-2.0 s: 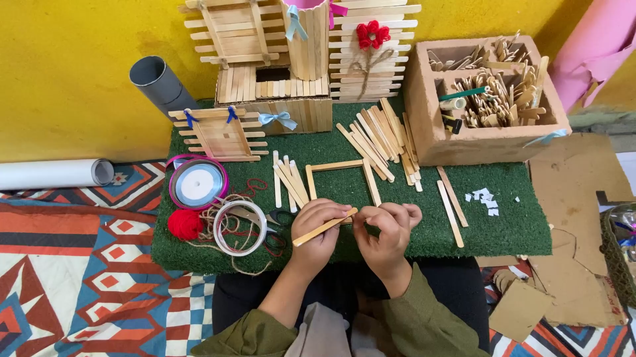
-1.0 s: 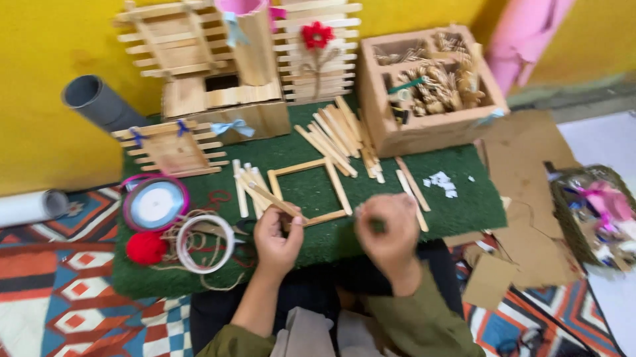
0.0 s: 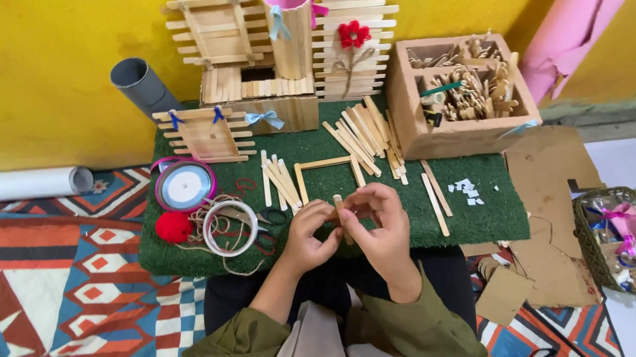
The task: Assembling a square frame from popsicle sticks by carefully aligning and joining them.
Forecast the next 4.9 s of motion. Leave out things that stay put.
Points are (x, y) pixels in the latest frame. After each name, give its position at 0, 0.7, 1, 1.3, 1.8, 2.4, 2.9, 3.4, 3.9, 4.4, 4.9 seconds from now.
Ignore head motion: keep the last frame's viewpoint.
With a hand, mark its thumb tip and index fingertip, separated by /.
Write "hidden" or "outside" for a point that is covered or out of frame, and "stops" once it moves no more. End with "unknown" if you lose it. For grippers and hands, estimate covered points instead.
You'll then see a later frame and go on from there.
wooden popsicle stick: (343, 218) (322, 221) (322, 223) (324, 226) (327, 227) (329, 231) stops
left hand: (344, 222)/(343, 223) (338, 209)/(341, 214) (337, 208)/(342, 216) (337, 210)/(343, 217) (337, 211)/(345, 219) (340, 212)/(347, 222) (346, 229)/(347, 216) stops
right hand: (341, 211)/(360, 191) (323, 219)/(323, 214) (325, 216)/(329, 217) (324, 221)/(331, 220) (325, 221)/(333, 226) (329, 229)/(329, 225) (330, 240)/(333, 233) (333, 242)/(340, 242) (333, 236)/(345, 234) (331, 237)/(340, 236) (333, 234)/(337, 228)

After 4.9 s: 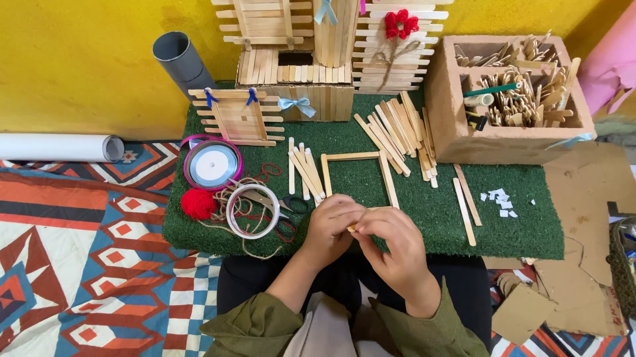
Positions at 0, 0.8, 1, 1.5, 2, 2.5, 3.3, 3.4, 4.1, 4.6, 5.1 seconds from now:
wooden popsicle stick: (352, 229) (354, 228) (356, 225) (341, 201) (337, 200) (341, 204) (348, 207) (348, 207) (359, 206) stops
left hand: (363, 226)/(367, 218) (365, 216)/(371, 221) (365, 216)/(373, 220) (344, 203)/(342, 206) (339, 200)/(339, 205) (354, 211)/(350, 210) (340, 218)/(337, 204) (340, 217)/(337, 204) (334, 209)/(338, 206) (338, 210)/(340, 204) (339, 212)/(341, 205)
right hand: (354, 233)/(360, 227) (353, 230)/(357, 229) (355, 226)/(357, 229) (489, 196)/(493, 203) (519, 202)/(513, 199) (361, 219)/(359, 215) (372, 198)/(369, 199) (371, 200)/(366, 199) (401, 214)/(400, 199) (394, 212)/(391, 206) (393, 211)/(392, 206)

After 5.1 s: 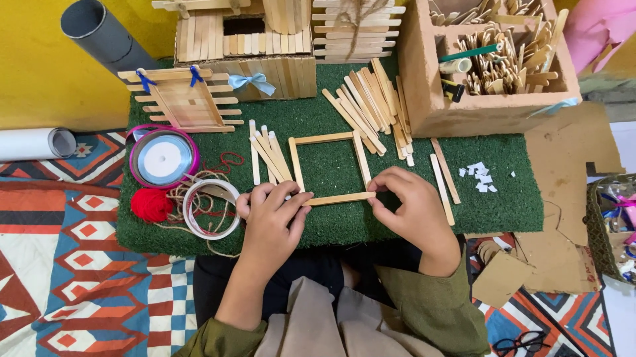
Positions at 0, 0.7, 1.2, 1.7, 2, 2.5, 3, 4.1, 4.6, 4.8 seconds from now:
wooden popsicle stick: (339, 198) (337, 198) (335, 197) (334, 197) (341, 202) (346, 209) (348, 211) (346, 203) (353, 210) (352, 209)
square popsicle stick frame: (331, 168) (331, 168) (331, 168) (331, 166) (337, 170) (341, 177) stops
left hand: (311, 204)/(314, 195) (303, 199)/(311, 193) (299, 200)/(309, 193) (303, 200)/(304, 195) (308, 206)/(310, 193) (322, 211)/(320, 203) (327, 217)/(329, 204) (327, 209)/(329, 197) (338, 214)/(336, 205) (334, 216)/(331, 204)
right hand: (372, 197)/(371, 192) (375, 197)/(376, 198) (373, 195)/(369, 193) (369, 194)/(369, 196) (379, 202)/(373, 198) (381, 204)/(379, 206) (382, 208)/(376, 207) (377, 194)/(371, 189) (377, 211)/(372, 198) (389, 207)/(383, 198)

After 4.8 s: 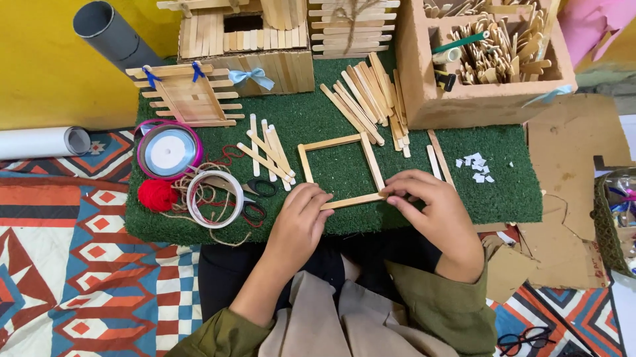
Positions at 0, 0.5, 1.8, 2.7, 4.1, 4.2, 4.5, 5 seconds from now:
wooden popsicle stick: (270, 153) (270, 153) (337, 202) (354, 200) (358, 205) stops
left hand: (335, 207)/(332, 196) (331, 207)/(329, 199) (335, 211)/(332, 200) (353, 208)/(350, 206) (356, 215)/(351, 217) (356, 216)/(349, 219) (357, 222)/(352, 217) (360, 225)/(354, 225)
right hand: (389, 199)/(383, 190) (384, 202)/(381, 194) (353, 209)/(359, 188) (366, 201)/(363, 193) (368, 204)/(368, 198) (368, 206)/(367, 200) (369, 203)/(364, 196) (365, 204)/(360, 200)

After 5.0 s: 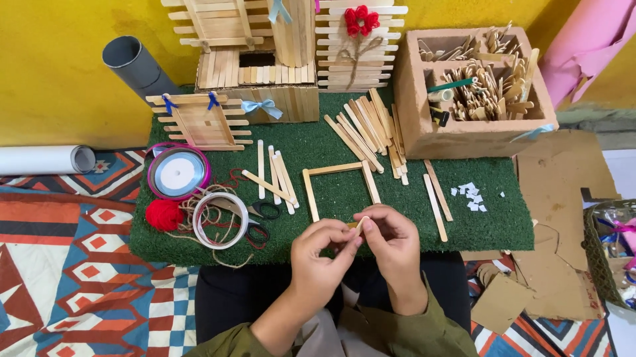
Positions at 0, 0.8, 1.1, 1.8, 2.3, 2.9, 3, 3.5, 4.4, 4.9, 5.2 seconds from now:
wooden popsicle stick: (359, 226) (355, 223) (352, 218) (354, 216) (356, 218) (351, 222) (352, 221) (334, 209) (307, 198) (314, 178) (310, 181)
left hand: (360, 243)/(354, 242) (355, 238)/(354, 235) (347, 230)/(347, 226) (345, 232)/(349, 219) (350, 232)/(354, 217) (338, 237)/(348, 223) (342, 235)/(348, 216) (341, 225)/(280, 187) (323, 207)/(329, 203) (339, 183)/(340, 182) (336, 180)/(338, 178)
right hand: (364, 223)/(359, 219) (356, 227)/(358, 225) (365, 219)/(351, 214) (358, 222)/(356, 216) (364, 218)/(356, 217) (355, 224)/(354, 220) (358, 222)/(356, 221) (370, 219)/(369, 218) (351, 218)/(349, 211) (345, 187)/(343, 186) (342, 174)/(346, 173)

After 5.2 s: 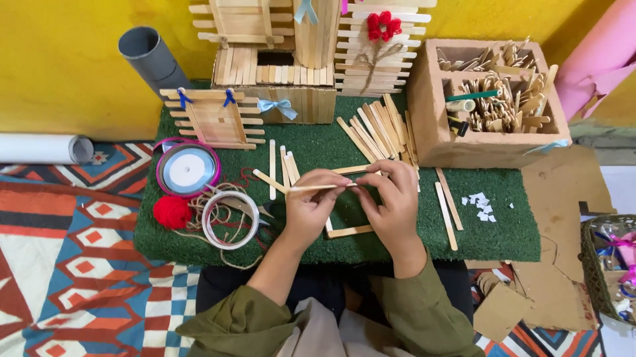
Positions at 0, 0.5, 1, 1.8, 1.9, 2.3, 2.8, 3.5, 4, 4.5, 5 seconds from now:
wooden popsicle stick: (321, 187) (327, 213) (328, 212) (320, 193) (322, 196) (324, 206) (327, 203) (325, 205) (327, 211) (327, 206) (325, 215)
left hand: (347, 187)/(349, 185) (344, 195)/(357, 196) (345, 195)/(358, 199) (345, 192)/(348, 194) (346, 193)/(350, 196) (348, 195)/(354, 198) (350, 197)/(353, 201) (353, 201)/(355, 206) (353, 203)/(358, 208) (354, 202)/(358, 205) (359, 219)/(354, 214)
right hand: (354, 182)/(359, 181) (358, 184)/(358, 189) (362, 185)/(359, 191) (354, 192)/(354, 192) (353, 193)/(353, 192) (357, 197)/(362, 192) (385, 194)/(380, 192) (363, 202)/(362, 202) (369, 199)/(376, 197) (370, 201)/(382, 207) (367, 208)/(386, 196)

